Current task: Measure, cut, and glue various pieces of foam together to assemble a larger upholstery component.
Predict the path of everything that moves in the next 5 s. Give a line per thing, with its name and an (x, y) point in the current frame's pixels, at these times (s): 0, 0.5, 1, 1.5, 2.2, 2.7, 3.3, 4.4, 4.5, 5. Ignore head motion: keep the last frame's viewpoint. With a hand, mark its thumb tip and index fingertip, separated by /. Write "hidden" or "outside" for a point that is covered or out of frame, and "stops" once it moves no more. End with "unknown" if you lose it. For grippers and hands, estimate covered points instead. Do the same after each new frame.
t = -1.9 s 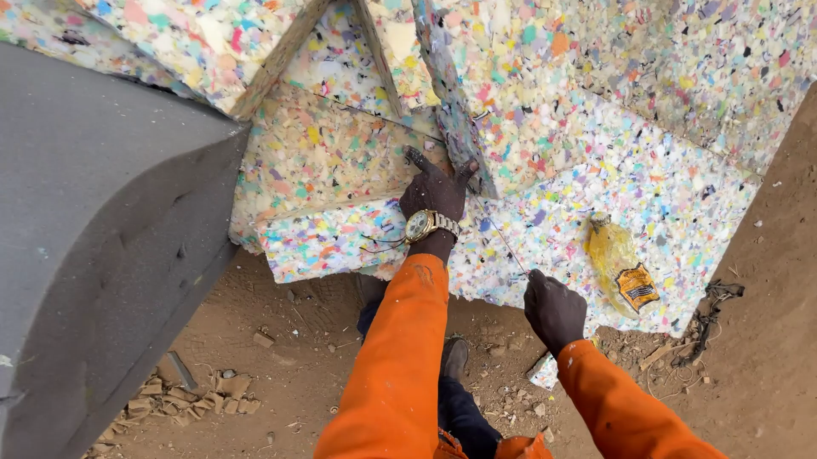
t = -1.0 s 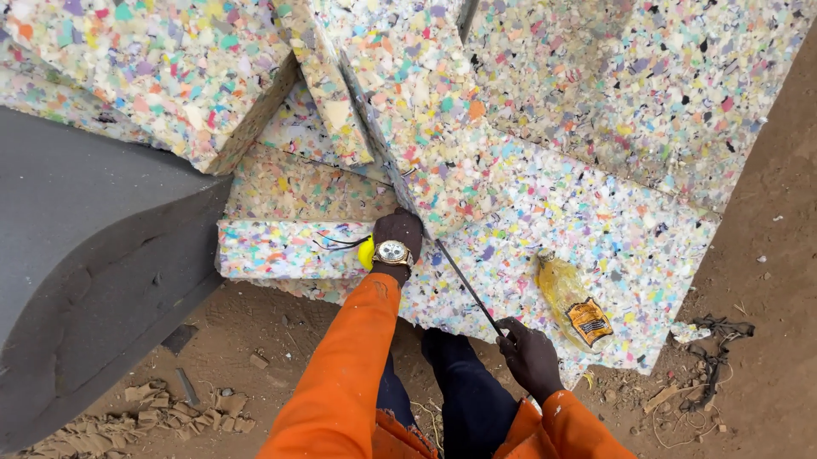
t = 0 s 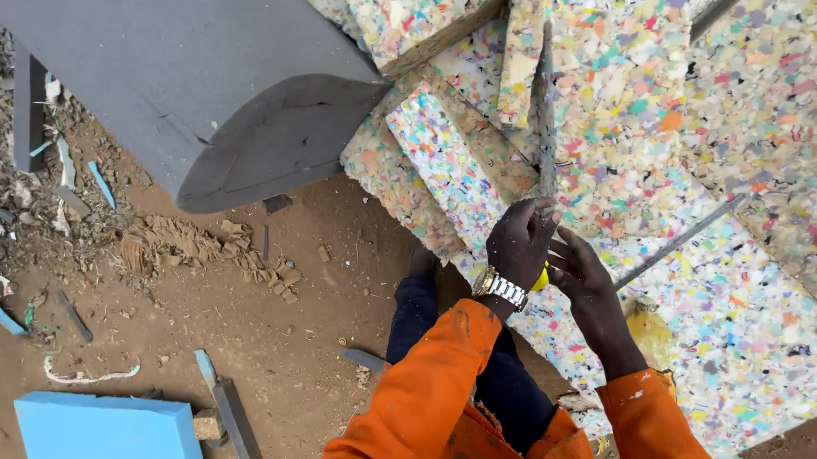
yellow tape measure: (540, 277) (463, 242) (506, 260) (515, 257) (531, 244) stops
glue bottle with blue label: hidden hidden hidden hidden (355, 226) (424, 236) (463, 230) (737, 239) (766, 256) (701, 241)
wide angular speckled foam offcut: (613, 115) (613, 115) (613, 115) (613, 115) (613, 115) (613, 115) outside outside stops
short thick speckled foam strip: (521, 61) (521, 61) (521, 61) (521, 61) (521, 61) (521, 61) (521, 61) outside outside outside
left hand: (556, 207)/(549, 198) (436, 197)/(438, 184) (303, 266)/(304, 244) (339, 188)/(341, 166) (343, 244)/(349, 209) (446, 193)/(447, 212) (462, 185)/(493, 212) outside outside (455, 113)/(408, 85)
right hand: (553, 271)/(560, 231) (447, 245)/(460, 213) (497, 255)/(515, 258) (467, 265)/(509, 263) (489, 276)/(527, 270) (576, 241)/(581, 255) (785, 331)/(768, 311) (724, 231)/(764, 219) (766, 252)/(787, 236) (662, 235)/(713, 217)

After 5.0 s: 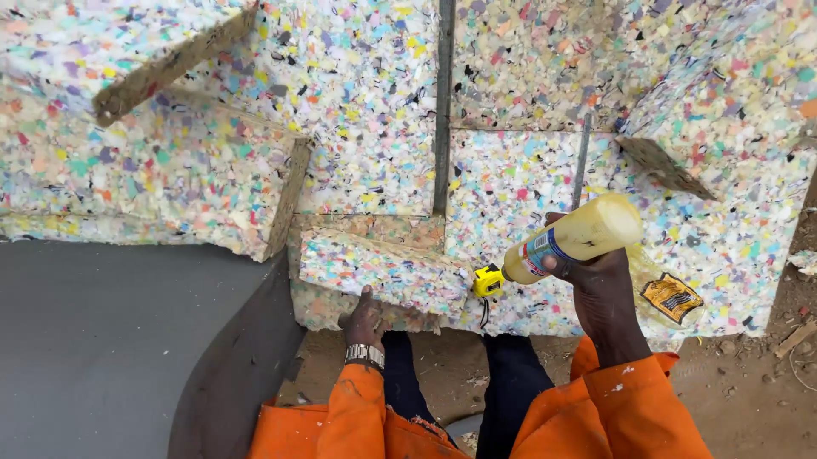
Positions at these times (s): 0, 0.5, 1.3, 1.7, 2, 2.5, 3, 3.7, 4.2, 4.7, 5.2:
glue bottle with blue label: (571, 240) (540, 265) outside hidden hidden hidden hidden outside hidden (748, 236) (616, 250)
long white speckled foam strip: (383, 272) (395, 264) (395, 288) (349, 277) (246, 262) (150, 175) (141, 226) (223, 236) (300, 237) (209, 296) (155, 371)
left hand: (345, 251)/(298, 258) (390, 269)/(373, 259) (407, 408)/(401, 414) (369, 415)/(359, 411) (303, 413)/(286, 399) (244, 347)/(217, 314) (220, 371)/(189, 323) (245, 325)/(217, 261) (311, 325)/(265, 275) (228, 348)/(222, 311) (186, 430)/(199, 421)
right hand: (541, 258)/(565, 212) (511, 286)/(532, 239) unknown

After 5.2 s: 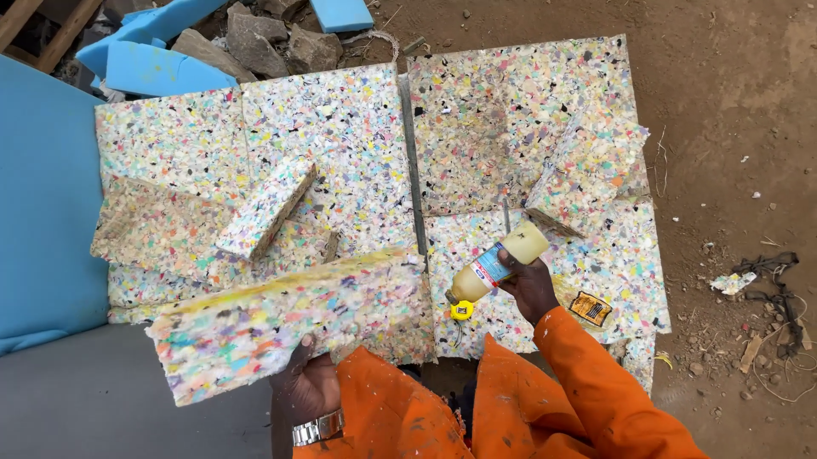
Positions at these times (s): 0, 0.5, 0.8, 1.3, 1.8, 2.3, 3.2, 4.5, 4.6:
glue bottle with blue label: (498, 263) (499, 236) (458, 182) stops
long white speckled foam strip: (291, 321) (370, 234) (408, 127) (417, 115) (404, 112) (400, 99) (406, 109) (409, 93) (408, 96)
left hand: (306, 341)/(310, 338) (387, 232)/(346, 234) (431, 147)/(393, 141) (392, 104)/(375, 78) (394, 73)/(382, 64) (382, 74)/(377, 71) (383, 64)/(379, 61) (392, 123)/(375, 105) (391, 122)/(374, 106)
right hand: (503, 253)/(505, 247) (508, 238)/(518, 249) (415, 200)/(432, 162) (429, 124)/(435, 97) (397, 85)/(409, 59) (396, 75)/(397, 51) (398, 86)/(396, 71) (416, 154)/(408, 133) (406, 134)/(403, 133)

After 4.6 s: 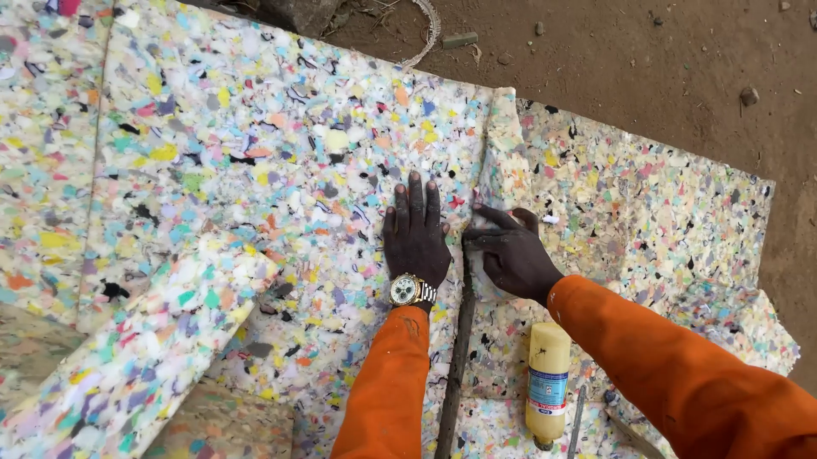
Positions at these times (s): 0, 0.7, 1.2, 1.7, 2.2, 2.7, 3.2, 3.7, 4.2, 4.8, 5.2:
long white speckled foam strip: (500, 185) (488, 195) (491, 193) (489, 183) (490, 198) (478, 192) (491, 186) (473, 182) (486, 192) (487, 182) (494, 196)
left hand: (449, 218)/(434, 181) (456, 220)/(429, 182) (466, 218)/(433, 180) (451, 223)/(427, 180) (456, 219)/(431, 180) (453, 220)/(429, 180) (484, 164)/(442, 102) (460, 152)/(436, 84) (500, 148)/(487, 88) (495, 152)/(504, 86) (489, 135)/(492, 106)
right hand: (474, 256)/(464, 245) (478, 281)/(483, 267) (458, 277)/(492, 259) (459, 269)/(472, 279) (464, 279)/(482, 275) (452, 283)/(452, 281) (479, 205)/(508, 190) (467, 210)/(481, 182) (469, 262)/(493, 227) (451, 259)/(455, 268) (457, 306)/(462, 313)

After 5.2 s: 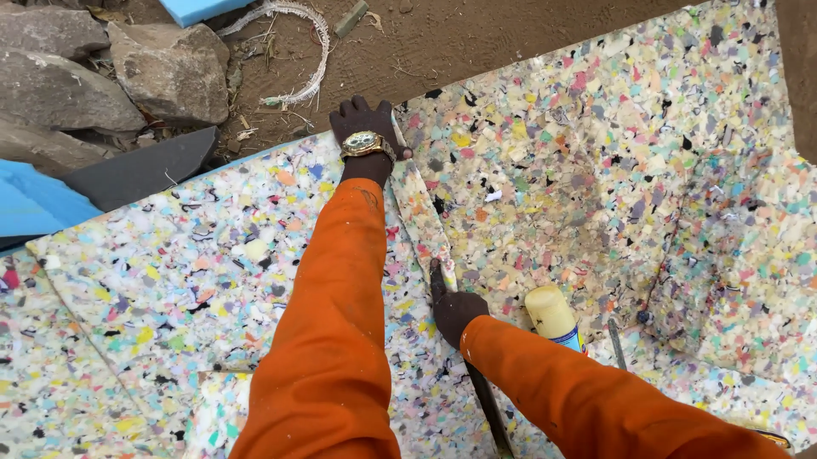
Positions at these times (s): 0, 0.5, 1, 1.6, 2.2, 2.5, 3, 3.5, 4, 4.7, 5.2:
long white speckled foam strip: (420, 210) (420, 211) (423, 210) (416, 212) (423, 199) (431, 212) (407, 197) (411, 203) (425, 231) (418, 199) (424, 211)
left hand: (397, 141)/(382, 114) (412, 151)/(365, 109) (431, 220)/(397, 195) (425, 205)/(347, 167) (389, 187)/(376, 162) (398, 201)/(390, 181) (440, 236)/(418, 200) (433, 242)/(422, 210) (447, 314)/(412, 286) (420, 320)/(390, 293) (422, 325)/(400, 302)
right hand: (443, 318)/(453, 320) (451, 309)/(432, 274) (491, 251)/(513, 208) (443, 213)/(458, 139) (447, 222)/(466, 150) (444, 231)/(475, 172) (464, 227)/(479, 170) (445, 235)/(465, 174) (458, 335)/(432, 278) (432, 275)/(422, 258) (462, 320)/(450, 284)

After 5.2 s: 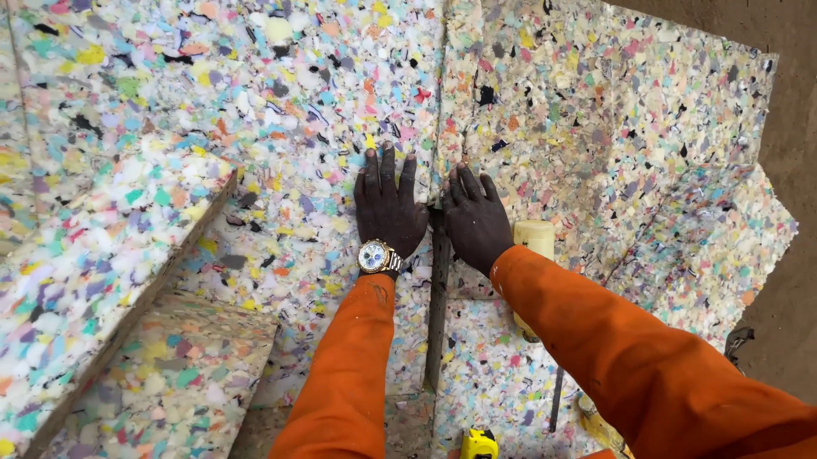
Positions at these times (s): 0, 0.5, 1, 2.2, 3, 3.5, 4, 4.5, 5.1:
long white speckled foam strip: (457, 96) (463, 87) (461, 83) (461, 87) (461, 87) (458, 112) (451, 93) stops
left hand: (415, 202)/(411, 156) (429, 185)/(404, 139) (420, 170)/(403, 129) (447, 183)/(399, 134) (466, 169)/(420, 123) (453, 74)/(411, 13) (417, 57)/(412, 0) (421, 52)/(410, 0) (425, 43)/(416, 4)
right hand: (443, 230)/(446, 189) (459, 226)/(451, 190) (463, 184)/(461, 187) (446, 272)/(446, 241) (457, 206)/(503, 159) (461, 97)/(473, 93) (444, 107)/(444, 105) (446, 29)/outside (447, 22)/outside

